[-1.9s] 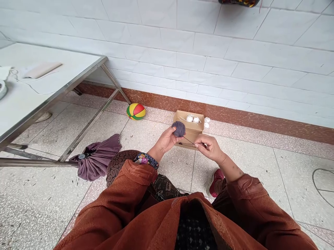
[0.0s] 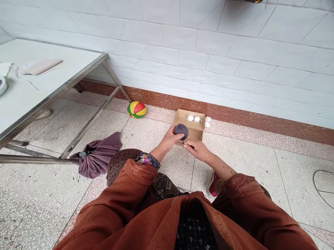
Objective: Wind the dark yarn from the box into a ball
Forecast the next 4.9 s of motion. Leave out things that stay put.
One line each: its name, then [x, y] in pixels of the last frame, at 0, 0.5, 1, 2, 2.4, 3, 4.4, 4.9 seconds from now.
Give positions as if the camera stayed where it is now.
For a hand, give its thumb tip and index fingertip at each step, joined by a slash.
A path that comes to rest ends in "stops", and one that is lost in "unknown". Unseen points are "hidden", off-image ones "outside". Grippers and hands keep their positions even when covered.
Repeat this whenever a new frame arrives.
dark purple-gray yarn ball: [181, 132] [189, 141] [181, 132] [181, 132] [190, 143] [180, 131] [190, 143] [188, 138]
left hand: [185, 135]/[182, 126] [186, 144]/[193, 129] [183, 135]/[182, 125] [183, 136]/[182, 124] [188, 146]/[194, 128] [183, 136]/[182, 124] [192, 144]/[195, 132] [185, 139]/[193, 130]
right hand: [184, 147]/[184, 150] [194, 131]/[193, 135] [189, 142]/[187, 144] [187, 143]/[186, 144] [195, 132]/[194, 134] [186, 143]/[185, 146] [195, 133]/[193, 135] [192, 136]/[190, 139]

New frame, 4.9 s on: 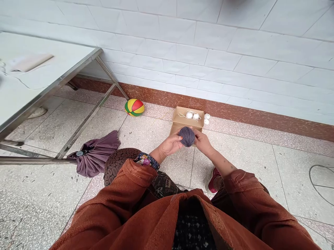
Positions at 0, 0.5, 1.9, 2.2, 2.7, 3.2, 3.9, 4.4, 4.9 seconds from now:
dark purple-gray yarn ball: [187, 136] [180, 131] [190, 139] [179, 129] [190, 140] [180, 129] [190, 141] [179, 130] [190, 141]
left hand: [184, 138]/[191, 129] [184, 133]/[181, 125] [189, 146]/[192, 126] [181, 130]/[178, 120] [191, 147]/[192, 128] [182, 129]/[179, 122] [190, 146]/[193, 128] [182, 131]/[177, 121] [191, 148]/[192, 127]
right hand: [190, 135]/[189, 137] [187, 142]/[186, 144] [193, 129]/[193, 134] [186, 139]/[186, 143] [194, 131]/[192, 134] [186, 139]/[185, 142] [193, 130]/[192, 133] [185, 142]/[185, 145] [193, 130]/[193, 133]

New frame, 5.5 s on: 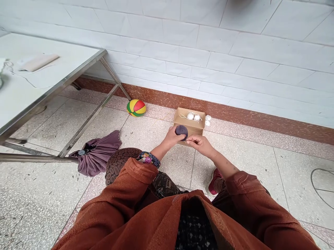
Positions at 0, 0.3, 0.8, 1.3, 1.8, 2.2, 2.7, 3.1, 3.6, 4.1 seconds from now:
dark purple-gray yarn ball: [190, 143] [190, 143] [183, 131] [182, 131] [191, 141] [187, 134] [186, 133] [204, 143] [203, 138] [193, 146]
right hand: [187, 142]/[187, 144] [192, 133]/[192, 135] [193, 134]/[191, 137] [194, 133]/[194, 135] [200, 128]/[199, 130] [192, 136]/[189, 139] [196, 141]/[192, 141] [208, 136]/[206, 140] [211, 152]/[208, 153] [198, 138]/[196, 141]

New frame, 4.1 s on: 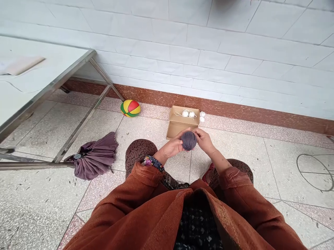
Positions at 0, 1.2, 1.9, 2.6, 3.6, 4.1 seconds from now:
dark purple-gray yarn ball: [188, 140] [183, 149] [186, 156] [179, 126] [184, 131] [177, 122]
left hand: [184, 143]/[190, 129] [178, 155]/[184, 134] [181, 160]/[187, 138] [180, 133]/[184, 120] [184, 136]/[186, 120] [178, 126]/[179, 115]

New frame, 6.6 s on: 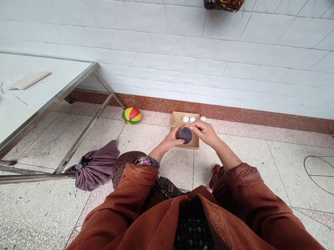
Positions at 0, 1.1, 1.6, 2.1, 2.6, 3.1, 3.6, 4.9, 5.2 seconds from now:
dark purple-gray yarn ball: [185, 135] [185, 136] [182, 130] [182, 134] [184, 135] [174, 129] [188, 138] [177, 127] [177, 130]
left hand: [186, 142]/[187, 125] [186, 141]/[188, 127] [182, 135]/[184, 124] [186, 140]/[185, 127] [182, 139]/[188, 125] [178, 131]/[175, 122] [186, 142]/[190, 127] [179, 129]/[179, 125] [181, 132]/[179, 126]
right hand: [191, 128]/[190, 131] [190, 129]/[188, 132] [188, 130]/[189, 134] [187, 133]/[187, 135] [189, 130]/[189, 134] [183, 139]/[183, 143] [190, 128]/[191, 132] [183, 136]/[184, 140] [185, 138]/[185, 140]

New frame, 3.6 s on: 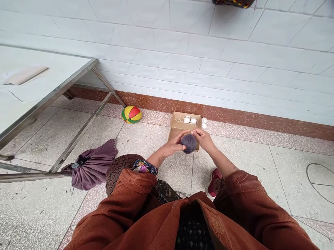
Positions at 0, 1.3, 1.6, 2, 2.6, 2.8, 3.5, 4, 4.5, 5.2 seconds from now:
dark purple-gray yarn ball: [188, 143] [178, 131] [177, 133] [189, 144] [178, 134] [185, 144] [178, 135] [188, 145] [180, 135] [189, 143]
left hand: [186, 148]/[191, 132] [179, 133]/[179, 128] [181, 136]/[179, 129] [188, 148]/[191, 131] [182, 138]/[180, 128] [188, 149]/[189, 133] [182, 135]/[180, 130] [187, 147]/[193, 131] [181, 138]/[183, 127] [191, 148]/[193, 131]
right hand: [191, 132]/[191, 136] [184, 140]/[184, 144] [185, 143]/[185, 145] [191, 132]/[192, 137] [184, 144]/[184, 147] [192, 133]/[191, 136] [184, 147]/[185, 151] [189, 134]/[189, 139] [187, 139]/[187, 143] [191, 133]/[192, 137]

